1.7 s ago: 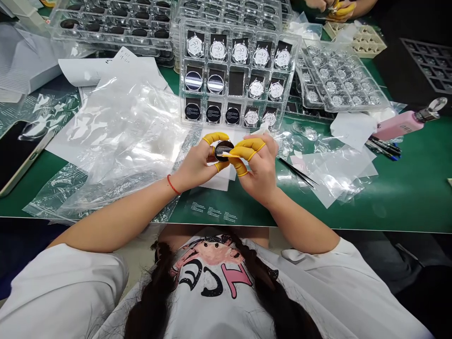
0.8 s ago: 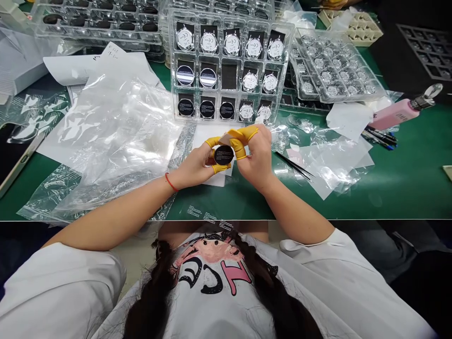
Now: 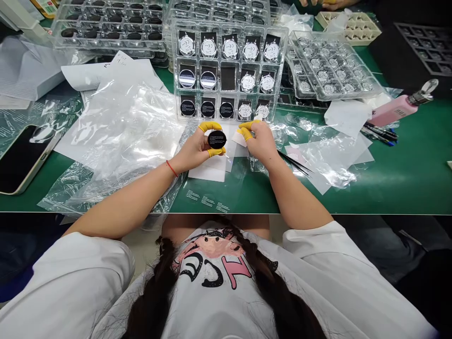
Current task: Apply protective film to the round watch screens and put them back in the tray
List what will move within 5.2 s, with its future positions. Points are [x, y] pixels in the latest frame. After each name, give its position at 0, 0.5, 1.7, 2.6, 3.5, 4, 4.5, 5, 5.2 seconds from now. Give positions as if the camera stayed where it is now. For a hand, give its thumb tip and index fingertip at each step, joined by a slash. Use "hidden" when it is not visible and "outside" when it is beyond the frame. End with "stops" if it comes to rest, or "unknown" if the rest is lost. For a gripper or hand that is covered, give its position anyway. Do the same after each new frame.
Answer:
round black watch screen: [217, 139] [230, 95] [229, 80] stops
round black watch screen: [248, 82] [248, 82] [215, 132] [218, 143] [213, 138] [213, 137] [207, 127] [175, 106] [176, 103]
small white wiping cloth: hidden hidden hidden [257, 126] [220, 136] [227, 132] [239, 129] [251, 126] [251, 126]
clear sheet of printed protective films: [213, 185] [213, 185] [213, 185] [213, 185] [213, 185] [213, 185] [213, 185] [214, 140] [214, 142]
left hand: [225, 154]/[219, 130] [220, 146]/[213, 119] [224, 143]/[219, 125] [224, 159]/[220, 136] [223, 153]/[219, 131] [227, 151]/[217, 128] [223, 140]/[211, 115] [189, 109]/[180, 98] [196, 114]/[178, 97]
right hand: [241, 128]/[239, 129] [224, 88]/[227, 83] [223, 133]/[218, 127] [266, 144]/[266, 141] [219, 140]/[213, 138] [226, 131]/[222, 129] [234, 138]/[236, 122] [238, 161]/[230, 166] [228, 167]/[223, 173]

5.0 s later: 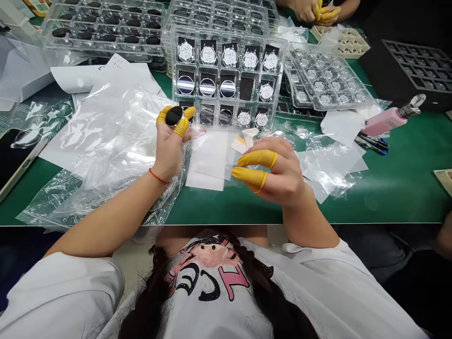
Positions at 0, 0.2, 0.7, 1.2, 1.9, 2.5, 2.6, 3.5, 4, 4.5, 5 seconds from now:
round black watch screen: [174, 116] [175, 113] [202, 129] [205, 132] [205, 134] [204, 134] [205, 134] [204, 133] [205, 134] [223, 154] [224, 156]
clear sheet of printed protective films: [214, 151] [213, 152] [218, 154] [218, 154] [216, 156] [216, 156] [216, 156] [216, 156] [217, 157] [217, 178] [217, 178]
left hand: [188, 118]/[179, 106] [196, 123]/[176, 104] [216, 142]/[200, 112] [221, 146]/[206, 121] [221, 144]/[208, 129] [217, 145]/[204, 127] [217, 146]/[205, 127] [220, 144]/[207, 124] [221, 144]/[208, 129] [230, 170]/[224, 143] [230, 172]/[227, 145]
right hand: [239, 173]/[231, 178] [228, 179]/[223, 185] [229, 152]/[228, 133] [237, 149]/[235, 135] [235, 145]/[238, 144] [269, 133]/[268, 132] [275, 140]/[275, 138] [234, 154]/[231, 140] [231, 150]/[237, 148] [233, 146]/[237, 153] [227, 148]/[230, 152]

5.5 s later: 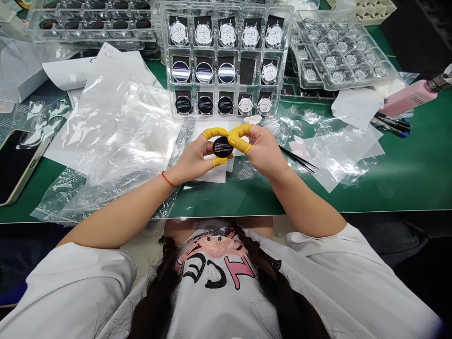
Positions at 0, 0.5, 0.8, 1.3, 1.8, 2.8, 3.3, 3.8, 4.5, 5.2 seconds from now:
round black watch screen: [222, 147] [223, 147] [217, 140] [216, 138] [217, 139] [215, 138] [212, 136] [210, 130] [211, 133] [214, 135]
small white and yellow scraper card: hidden hidden [241, 134] [243, 133] [244, 130] [223, 147] [226, 141] [239, 126] [225, 145] hidden
left hand: [230, 163]/[225, 135] [230, 163]/[225, 136] [227, 154]/[219, 130] [224, 152]/[217, 128] [225, 153]/[218, 128] [226, 153]/[218, 129] [224, 152]/[215, 126] [220, 147]/[211, 119] [223, 150]/[214, 124] [222, 150]/[215, 121]
right hand: [227, 136]/[230, 141] [225, 137]/[229, 142] [239, 138]/[241, 132] [243, 139]/[244, 132] [245, 129]/[245, 129] [224, 146]/[218, 148] [230, 141]/[222, 142] [242, 124]/[238, 123] [226, 144]/[218, 144] [219, 129]/[215, 118]

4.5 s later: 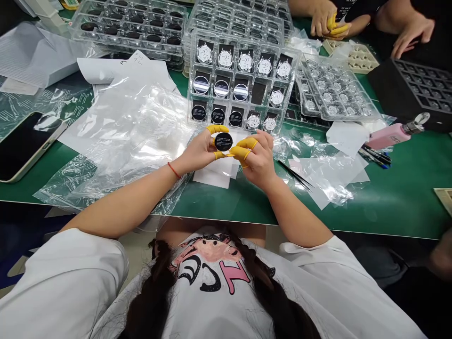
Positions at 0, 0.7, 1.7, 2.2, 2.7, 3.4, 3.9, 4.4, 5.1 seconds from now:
round black watch screen: [223, 141] [225, 143] [259, 94] stops
round black watch screen: [253, 121] [253, 121] [253, 121] [221, 144] [221, 149] [223, 148] [223, 149] [222, 144] [217, 132]
small white and yellow scraper card: [234, 153] hidden [254, 146] stops
small white wiping cloth: hidden hidden hidden [266, 136] hidden hidden [220, 155] [219, 148] [241, 136]
left hand: [233, 157]/[227, 133] [232, 157]/[229, 131] [229, 152]/[228, 135] [238, 155]/[234, 142] [235, 163]/[233, 135] [234, 163]/[227, 140] [231, 165]/[230, 143] [230, 161]/[228, 138] [233, 145]/[218, 119]
right hand: [236, 152]/[228, 152] [233, 138]/[229, 128] [259, 123]/[254, 118] [225, 152]/[221, 152] [225, 148]/[225, 146] [257, 140]/[253, 137] [224, 154]/[220, 153] [222, 152]/[215, 151] [254, 128]/[249, 125]

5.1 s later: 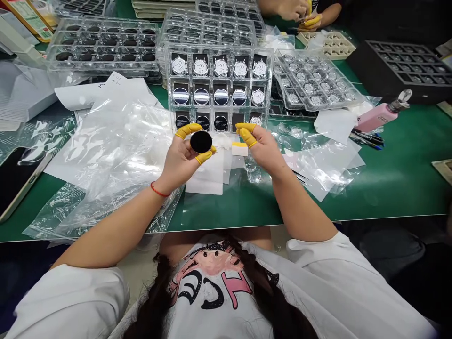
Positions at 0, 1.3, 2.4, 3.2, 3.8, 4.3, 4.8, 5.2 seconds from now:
round black watch screen: [201, 141] [215, 157] [216, 161] [216, 161] [213, 157] [209, 158] [215, 161] [213, 156]
small white and yellow scraper card: [239, 149] hidden hidden hidden [239, 150] [206, 156] [220, 148] [236, 148]
left hand: [217, 153]/[199, 129] [224, 170]/[218, 146] [223, 174]/[221, 149] [224, 173]/[221, 150] [222, 169]/[216, 146] [223, 168]/[217, 147] [223, 172]/[219, 153] [220, 168]/[216, 146]
right hand: [237, 132]/[232, 129] [226, 147]/[229, 152] [219, 151]/[224, 155] [220, 151]/[223, 155] [241, 155]/[243, 148] [219, 157]/[217, 155] [225, 146]/[225, 145] [238, 140]/[240, 140]

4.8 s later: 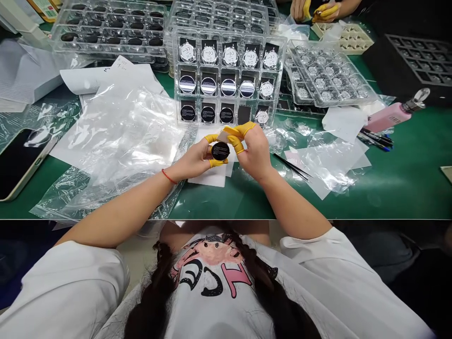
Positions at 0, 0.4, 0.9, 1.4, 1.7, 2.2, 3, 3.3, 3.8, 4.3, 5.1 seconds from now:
round black watch screen: [220, 151] [218, 146] [246, 112] stops
round black watch screen: [261, 117] [261, 117] [262, 117] [263, 117] [259, 117] [218, 149] [221, 152] [216, 143] [216, 142] [214, 139] [206, 132]
small white and yellow scraper card: [227, 136] [241, 140] stops
small white wiping cloth: hidden hidden [227, 133] [227, 133] [227, 133] [226, 133] [225, 133] [235, 135] [208, 152] [226, 123] hidden
clear sheet of printed protective films: [218, 177] [218, 177] [218, 177] [218, 177] [218, 177] [218, 177] [218, 177] [218, 177] [218, 177] [218, 177] [226, 184]
left hand: [227, 164]/[224, 145] [224, 160]/[221, 137] [221, 153]/[216, 129] [221, 152]/[220, 136] [224, 153]/[221, 137] [227, 165]/[220, 133] [228, 166]/[225, 145] [226, 159]/[219, 137] [223, 159]/[220, 136] [228, 153]/[216, 131] [218, 145]/[204, 113]
right hand: [231, 136]/[230, 137] [243, 133]/[246, 134] [242, 118]/[243, 108] [260, 122]/[267, 114] [254, 124]/[257, 118] [222, 147]/[221, 140] [229, 137]/[226, 131] [230, 136]/[228, 138] [215, 151]/[207, 151] [232, 132]/[228, 128] [216, 155]/[212, 152]

